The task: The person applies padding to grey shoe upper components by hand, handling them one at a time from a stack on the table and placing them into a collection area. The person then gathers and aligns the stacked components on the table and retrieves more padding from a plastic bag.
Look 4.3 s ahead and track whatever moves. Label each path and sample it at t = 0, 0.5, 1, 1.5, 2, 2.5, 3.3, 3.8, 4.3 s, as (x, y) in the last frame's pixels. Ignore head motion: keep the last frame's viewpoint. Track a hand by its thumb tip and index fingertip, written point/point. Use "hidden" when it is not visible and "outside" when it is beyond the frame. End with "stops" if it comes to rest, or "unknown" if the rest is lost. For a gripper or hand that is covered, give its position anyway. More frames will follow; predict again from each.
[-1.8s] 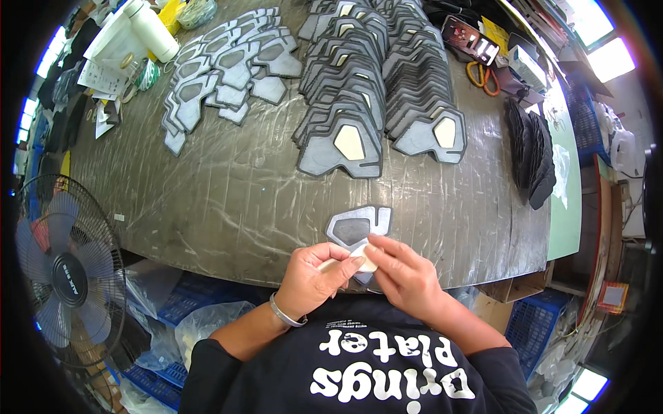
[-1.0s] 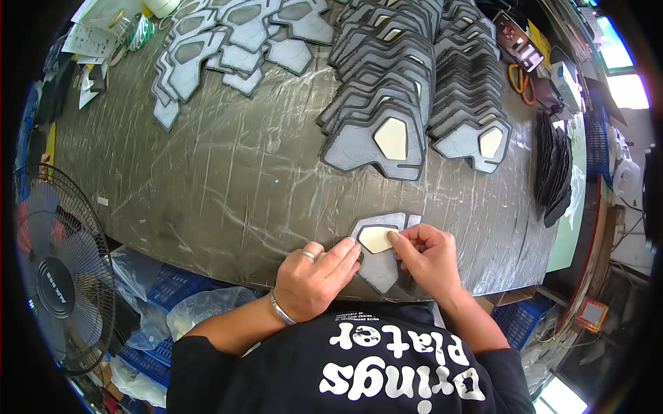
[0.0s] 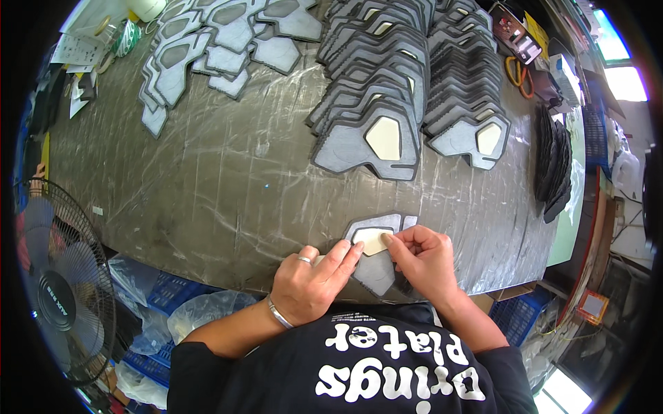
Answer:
cream pentagonal pad: (372, 241) (372, 241) (450, 191) (492, 149) stops
grey shoe upper piece: (377, 252) (378, 252) (439, 193) (462, 141) (478, 154) stops
small bunch of cream pads: hidden hidden hidden (353, 233) (378, 257) (388, 233) hidden hidden hidden
left hand: (341, 266)/(355, 248) (340, 261)/(353, 245) (322, 245)/(323, 226) (376, 233)/(374, 208) (364, 210)/(381, 194) (369, 235)/(372, 214) (234, 356)/(229, 350) (234, 348)/(219, 344) (310, 177)/(253, 108)
right hand: (387, 239)/(392, 244) (386, 240)/(402, 221) (454, 192)/(461, 185) (453, 160)/(495, 135) (384, 279)/(380, 249) (396, 249)/(403, 218) (354, 242)/(347, 237) (366, 270)/(366, 262) (423, 239)/(422, 235)

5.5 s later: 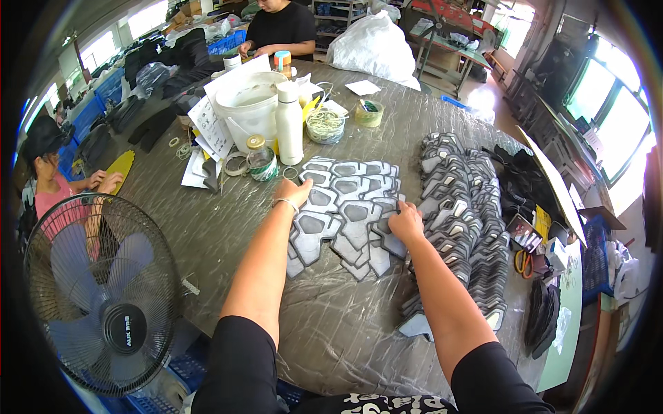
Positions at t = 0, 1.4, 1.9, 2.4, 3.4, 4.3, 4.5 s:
fanned batch of unpadded grey shoe uppers: (346, 212) (254, 270) stops
stack of padded grey shoe uppers: (435, 274) (435, 274) (432, 271) (436, 271) (434, 268) (408, 258) (386, 221)
left hand: (312, 179)/(291, 188) (420, 338)/(417, 283) (428, 332)/(422, 279) (429, 333)/(427, 282) (423, 314)/(425, 275) (411, 309)/(417, 269) (393, 270)/(399, 226)
right hand: (397, 217)/(401, 204) (474, 294)/(483, 270) (452, 216)/(466, 202) (457, 213)/(461, 208) (439, 224)/(440, 219) (404, 212)/(404, 211) (386, 180)/(388, 181)

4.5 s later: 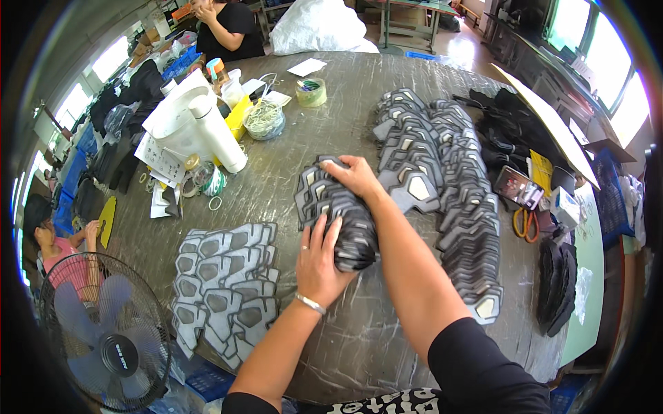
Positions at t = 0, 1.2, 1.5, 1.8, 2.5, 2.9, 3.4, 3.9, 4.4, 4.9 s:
cream pentagonal pad: (485, 307) (485, 307) (485, 307) (485, 307) (485, 307) (481, 305) (481, 304) (481, 300) (482, 302) (419, 274)
grey shoe upper piece: (483, 309) (483, 309) (483, 309) (483, 309) (483, 309) (478, 305) (478, 305) (478, 302) (479, 304) (417, 276)
stack of padded grey shoe uppers: (338, 210) (354, 138) stops
stack of padded grey shoe uppers: (470, 254) (470, 254) (470, 254) (470, 254) (471, 259) (473, 254) (472, 253) (473, 248) (484, 245) (497, 264)
left hand: (355, 264)/(342, 217) (365, 178)/(335, 122) (363, 184)/(336, 131) (349, 175)/(314, 121) (453, 311)/(444, 258) (465, 314)/(452, 252) (470, 312)/(457, 249) (472, 305)/(461, 243) (476, 306)/(476, 241) (482, 323)/(494, 269)
right hand: (329, 164)/(340, 163) (345, 123)/(366, 105) (352, 118)/(369, 102) (472, 140)/(466, 123) (476, 193)/(479, 187) (478, 191)/(478, 191) (479, 192)/(479, 191) (479, 190)/(471, 192) (498, 193)/(486, 194) (529, 220)/(508, 217)

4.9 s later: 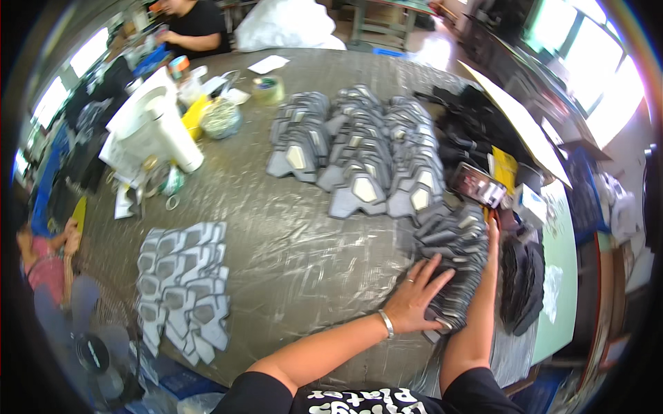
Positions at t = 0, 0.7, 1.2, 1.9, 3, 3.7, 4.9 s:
cream pentagonal pad: (369, 271) (275, 220) (268, 176) hidden (247, 169) stops
grey shoe upper piece: (367, 274) (276, 223) (268, 181) hidden (244, 175) stops
fanned batch of unpadded grey shoe uppers: (182, 288) (182, 288) (182, 288) (182, 288) (194, 283) (212, 280) (359, 313)
stack of padded grey shoe uppers: (454, 264) (254, 172) (258, 147) (254, 138) stops
left hand: (441, 322)/(452, 268) (274, 225)/(236, 173) (262, 177)/(244, 133) (265, 186)/(234, 142) (168, 325)/(141, 305) (165, 257)/(162, 242) (334, 242)/(310, 207)
right hand: (493, 219)/(469, 215) (264, 114)/(263, 126) (273, 94)/(286, 111) (257, 138)/(279, 128) (260, 349)/(249, 324) (227, 378)/(211, 365) (442, 292)/(453, 271)

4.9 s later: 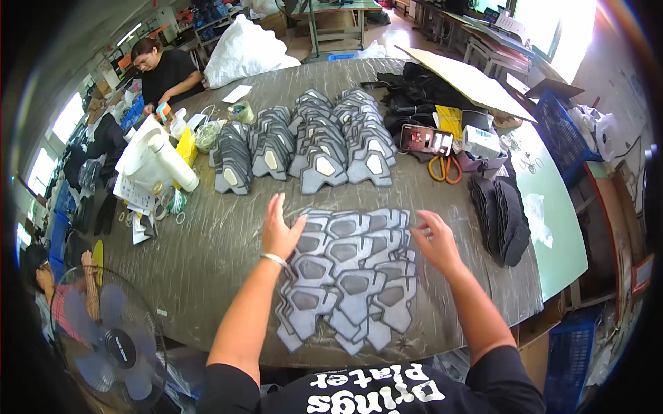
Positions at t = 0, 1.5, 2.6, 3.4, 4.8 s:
stack of padded grey shoe uppers: (271, 143) (271, 143) (266, 146) (261, 155) (261, 155)
left hand: (304, 218)/(280, 195) (329, 184)/(305, 150) (264, 183)/(246, 158) (274, 203)/(253, 176) (320, 314)/(277, 283)
right hand: (410, 237)/(415, 217) (336, 185)/(341, 162) (277, 177)/(282, 166) (394, 211)/(394, 194) (405, 280)/(413, 256)

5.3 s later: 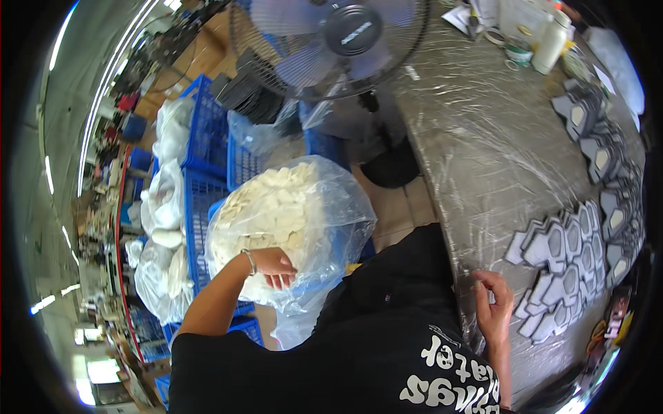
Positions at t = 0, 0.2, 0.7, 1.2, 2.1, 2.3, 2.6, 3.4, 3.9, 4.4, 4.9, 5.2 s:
large handful of cream pads: hidden hidden hidden hidden hidden hidden hidden hidden hidden (281, 225) (286, 250) (428, 221)
left hand: (298, 264)/(293, 274) (279, 232)/(275, 226) (292, 208)/(281, 197) (312, 225)/(308, 215) (299, 224)/(296, 212) (308, 225)/(302, 210) (296, 220)/(289, 211) (280, 220)/(280, 199) (288, 208)/(284, 196) (275, 214)/(280, 213) (289, 252)/(291, 238) (434, 212)/(448, 198)
right hand: (481, 282)/(481, 275) (470, 275)/(467, 269) (477, 275)/(476, 270) (480, 276)/(478, 271) (480, 275)/(479, 270) (480, 275)/(479, 271) (480, 275)/(478, 270) (480, 276)/(478, 271) (469, 276)/(469, 270) (467, 274)/(467, 268) (468, 273)/(468, 267) (494, 275)/(505, 249)

